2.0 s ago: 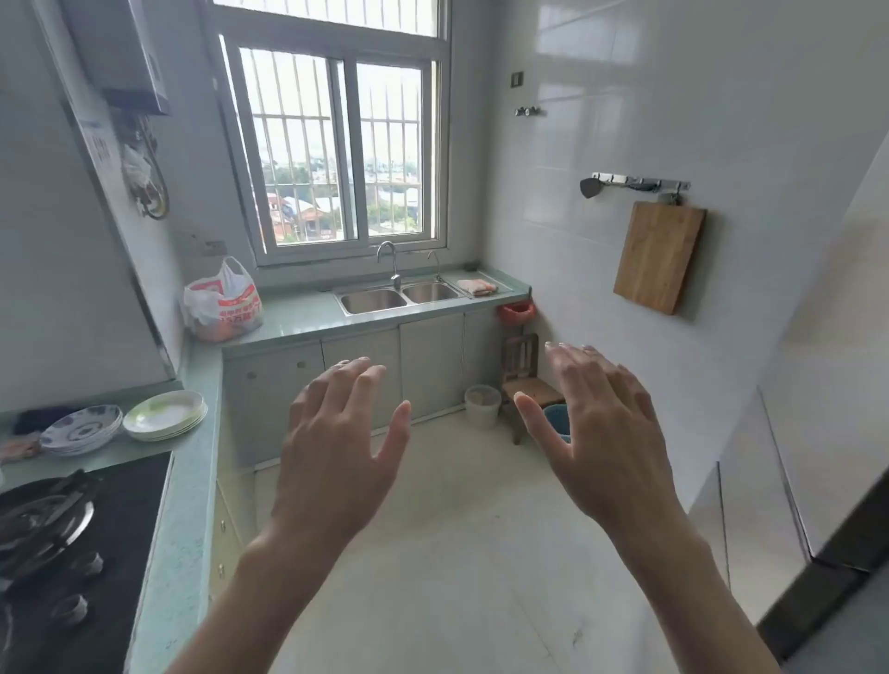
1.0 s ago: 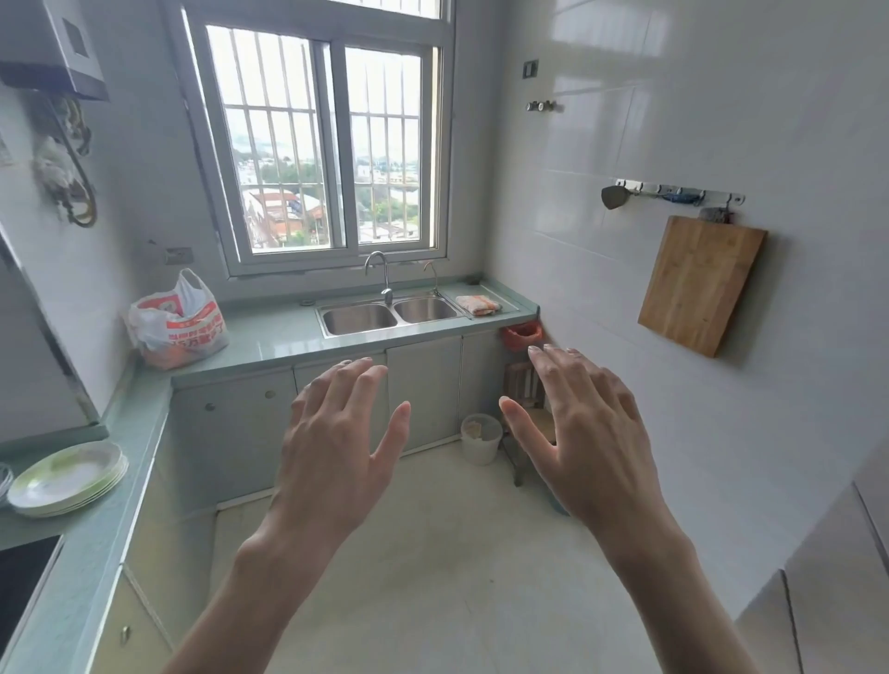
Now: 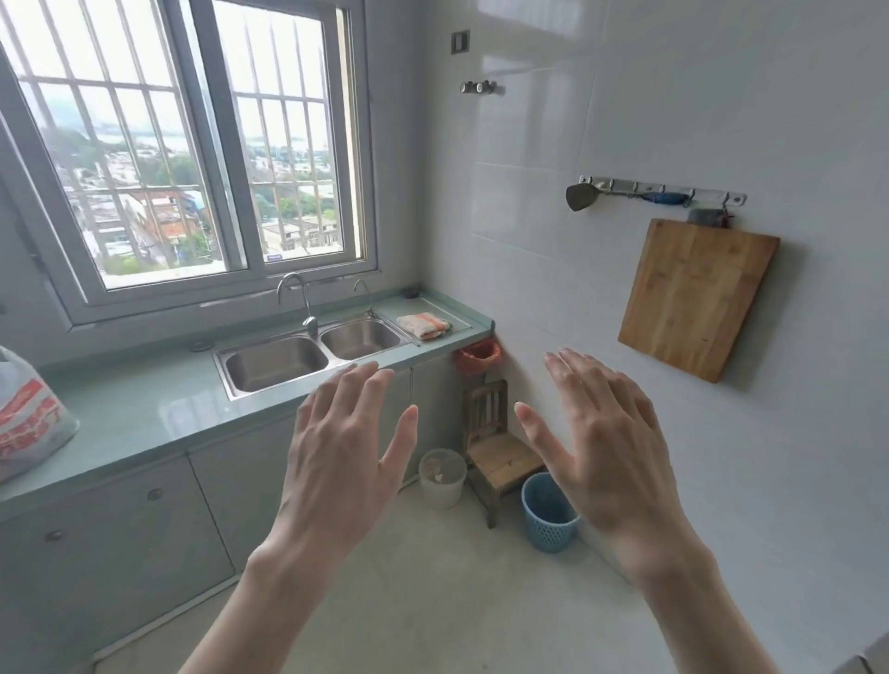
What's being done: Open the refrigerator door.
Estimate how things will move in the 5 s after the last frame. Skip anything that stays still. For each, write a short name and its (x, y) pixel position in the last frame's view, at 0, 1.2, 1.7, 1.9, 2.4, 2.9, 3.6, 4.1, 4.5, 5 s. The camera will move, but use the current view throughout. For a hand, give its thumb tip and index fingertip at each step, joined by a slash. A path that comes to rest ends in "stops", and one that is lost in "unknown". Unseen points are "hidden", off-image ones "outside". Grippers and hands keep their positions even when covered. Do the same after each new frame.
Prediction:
left hand: (407, 412)/(386, 377) (642, 310)/(631, 295) (779, 340)/(777, 328) (830, 347)/(837, 336) outside outside outside outside outside (825, 375)/outside
right hand: (527, 407)/(553, 357) (726, 324)/(761, 306) (887, 365)/outside outside outside outside outside outside outside (829, 354)/outside

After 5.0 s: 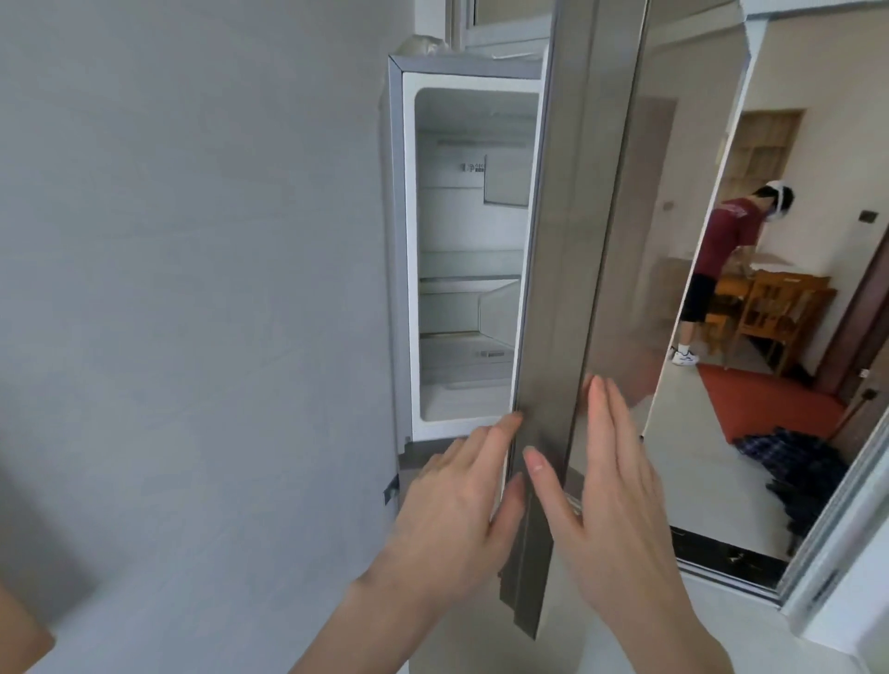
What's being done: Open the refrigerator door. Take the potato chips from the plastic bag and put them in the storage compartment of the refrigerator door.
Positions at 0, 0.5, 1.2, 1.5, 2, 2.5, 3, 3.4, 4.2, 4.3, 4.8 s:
silver upper refrigerator door: (618, 278) (749, 314) (802, 323) (792, 285) (792, 285) (792, 285) (792, 285) (792, 285) hidden hidden hidden
left hand: (519, 472)/(523, 414) (463, 447)/(454, 410) (494, 424)/(482, 394) (496, 396)/(480, 370) (516, 368)/(495, 349) (569, 360)/(556, 345) (689, 410)/(690, 391) outside unknown
right hand: (535, 453)/(595, 377) (527, 455)/(537, 387) (614, 461)/(621, 415) (599, 397)/(606, 366) (597, 367)/(612, 348) (635, 372)/(664, 358) (783, 462)/(857, 461) outside unknown

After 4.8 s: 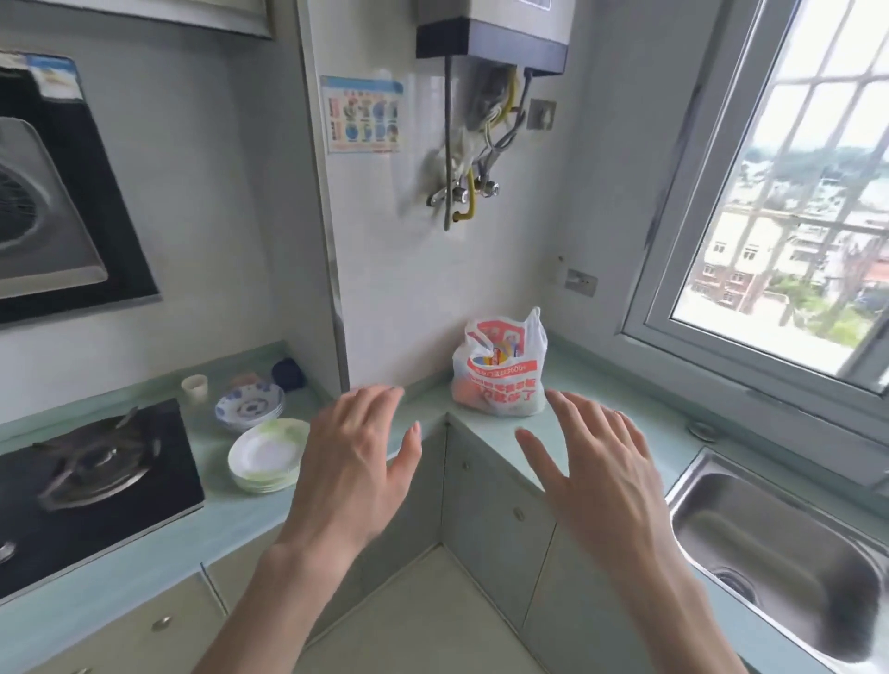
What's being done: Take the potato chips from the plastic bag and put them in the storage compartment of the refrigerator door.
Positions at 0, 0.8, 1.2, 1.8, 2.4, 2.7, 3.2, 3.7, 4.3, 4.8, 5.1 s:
blue Lay's potato chip bag: (503, 349) (503, 349) (503, 349) (503, 349) (503, 349) (495, 348) (492, 349) (488, 350) (491, 340) (503, 314) (512, 299)
left hand: (410, 424)/(396, 400) (488, 322)/(484, 313) (514, 312)/(509, 310) (510, 310)/(508, 309) (506, 346)/(507, 346) (490, 347)/(489, 342) (492, 346)/(489, 338) (489, 352)/(489, 342) (489, 341)/(483, 329) (511, 324)/(499, 305) (518, 308)/(503, 294)
right hand: (528, 433)/(551, 399) (528, 322)/(551, 312) (543, 304)/(557, 299) (521, 306)/(522, 299) (509, 337)/(502, 330) (506, 345)/(508, 346) (497, 348)/(506, 352) (489, 350)/(497, 352) (492, 346)/(497, 340) (502, 316)/(513, 311) (515, 293)/(524, 274)

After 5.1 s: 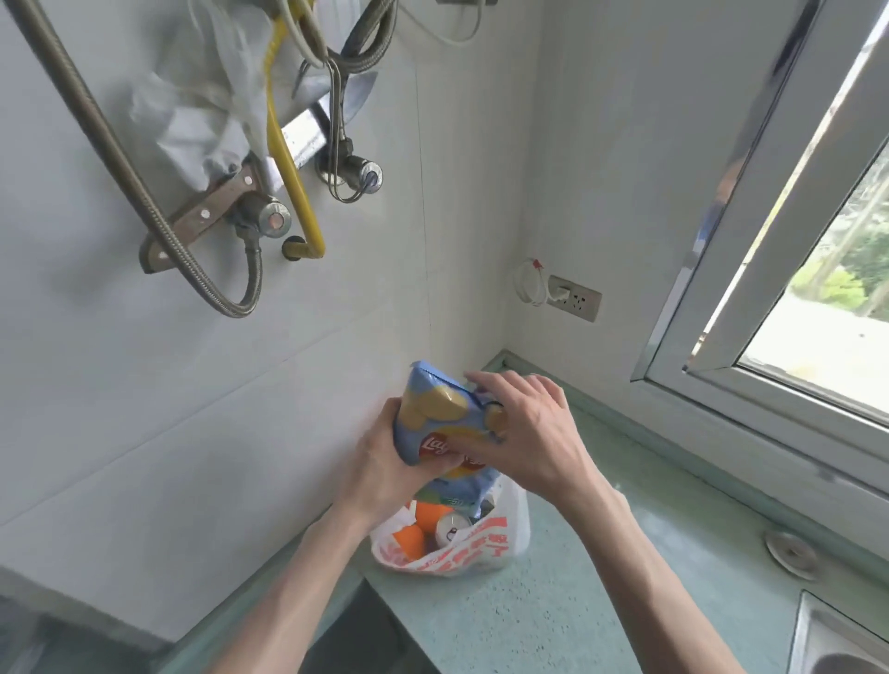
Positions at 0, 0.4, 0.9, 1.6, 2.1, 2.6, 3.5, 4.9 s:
blue Lay's potato chip bag: (444, 439) (449, 430) (509, 441) outside hidden hidden hidden hidden
left hand: (459, 459)/(425, 417) (456, 445)/(421, 405) (465, 410)/(471, 404) (722, 650)/(724, 631) unknown
right hand: (447, 437)/(465, 372) (482, 445)/(502, 386) (543, 439)/(542, 420) outside unknown

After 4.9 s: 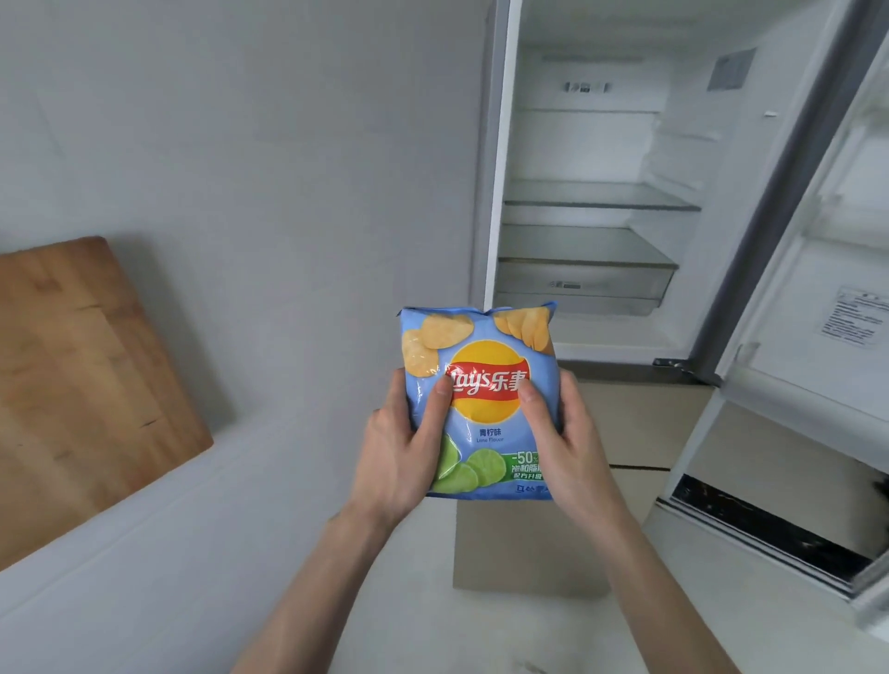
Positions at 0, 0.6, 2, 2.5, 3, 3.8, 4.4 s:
blue Lay's potato chip bag: (481, 402) (630, 332) (817, 324) (840, 315) (842, 339) (827, 359) (829, 331)
left hand: (447, 377)/(448, 388) (609, 309)/(597, 317) (792, 302)/(787, 305) (816, 301)/(806, 289) (815, 330)/(806, 315) (815, 342)/(789, 322) (800, 324)/(793, 311)
right hand: (523, 379)/(515, 371) (670, 321)/(667, 312) (863, 317)/(863, 323) (884, 313)/outside (880, 339)/outside (863, 357)/outside (855, 346)/outside

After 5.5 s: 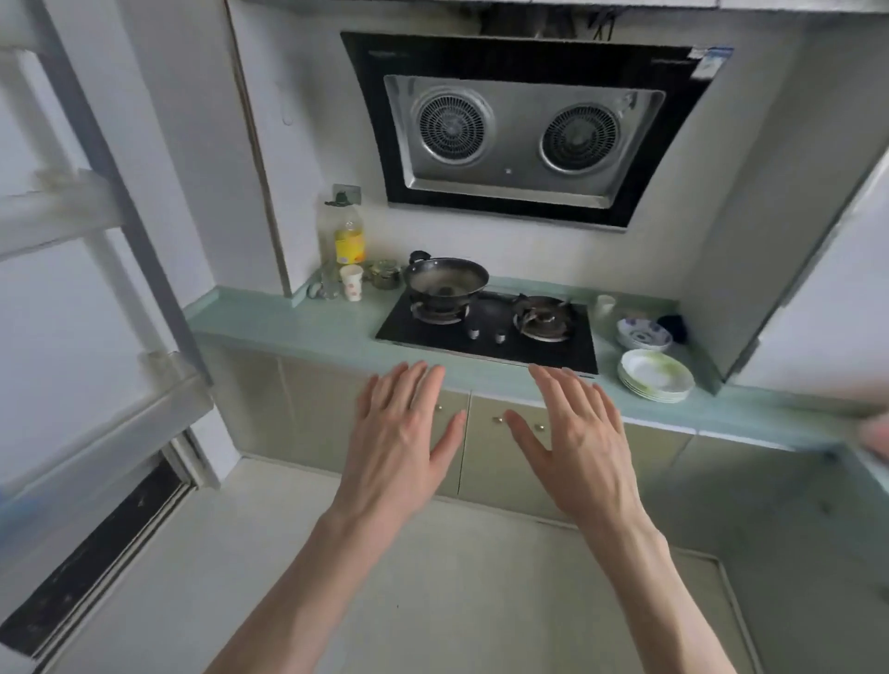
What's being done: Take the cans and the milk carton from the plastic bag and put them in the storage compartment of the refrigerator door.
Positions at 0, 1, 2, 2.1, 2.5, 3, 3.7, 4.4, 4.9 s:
left hand: (454, 409)/(433, 372) outside outside outside outside outside outside outside outside
right hand: (514, 412)/(538, 373) outside outside outside outside outside outside outside outside

